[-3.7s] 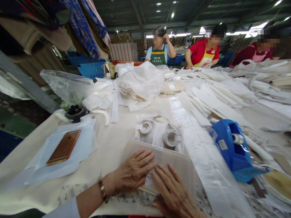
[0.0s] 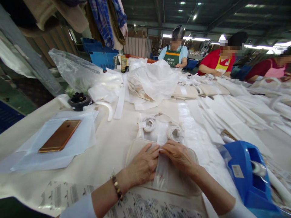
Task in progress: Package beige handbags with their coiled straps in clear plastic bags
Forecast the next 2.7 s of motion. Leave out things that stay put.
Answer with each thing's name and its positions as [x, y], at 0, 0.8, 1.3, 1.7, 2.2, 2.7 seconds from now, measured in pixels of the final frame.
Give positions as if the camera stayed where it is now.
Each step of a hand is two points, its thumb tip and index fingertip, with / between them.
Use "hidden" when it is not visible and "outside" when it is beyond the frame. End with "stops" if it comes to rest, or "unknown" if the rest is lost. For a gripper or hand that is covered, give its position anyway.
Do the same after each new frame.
left hand: [161, 175]/[162, 160] [161, 169]/[164, 158] [159, 167]/[164, 159] [158, 167]/[164, 159] [160, 168]/[165, 160] [159, 169]/[164, 159]
right hand: [161, 148]/[162, 154] [164, 145]/[163, 147] outside outside/[288, 207] outside unknown

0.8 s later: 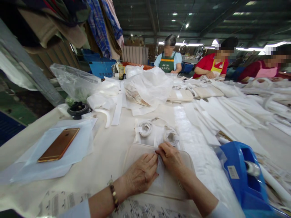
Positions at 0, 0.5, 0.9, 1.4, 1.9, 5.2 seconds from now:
right hand: [161, 149]/[160, 151] outside/[287, 203] [289, 202]/[283, 206] outside unknown

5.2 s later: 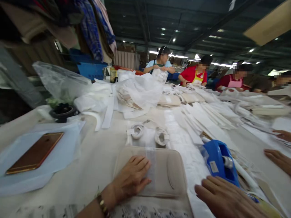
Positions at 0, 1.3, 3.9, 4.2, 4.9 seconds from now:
beige handbag with coiled straps: [151, 170] [150, 167] [141, 150] [140, 150] [143, 154]
left hand: [150, 179]/[152, 165] [150, 179]/[152, 164] [134, 138]/[133, 142] [133, 139]/[132, 143] [162, 142]/[164, 138]
right hand: [210, 197]/[201, 203] [153, 135]/[152, 136] unknown

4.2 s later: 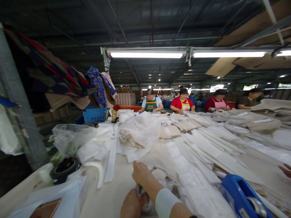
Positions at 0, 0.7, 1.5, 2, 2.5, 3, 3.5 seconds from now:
beige handbag with coiled straps: [152, 209] [156, 217] [160, 214] [160, 215] [160, 214] [159, 214] outside
left hand: [142, 193]/[141, 198] [175, 191]/[176, 184] [175, 183]/[175, 181] [178, 186]/[178, 185] [177, 191]/[178, 188] [177, 192]/[178, 189] [180, 197]/[175, 187]
right hand: [136, 171]/[133, 167] [176, 170]/[178, 176] [175, 173]/[173, 177] [174, 169]/[174, 175] [170, 170]/[173, 174] [172, 169]/[173, 174] [184, 175]/[181, 174]

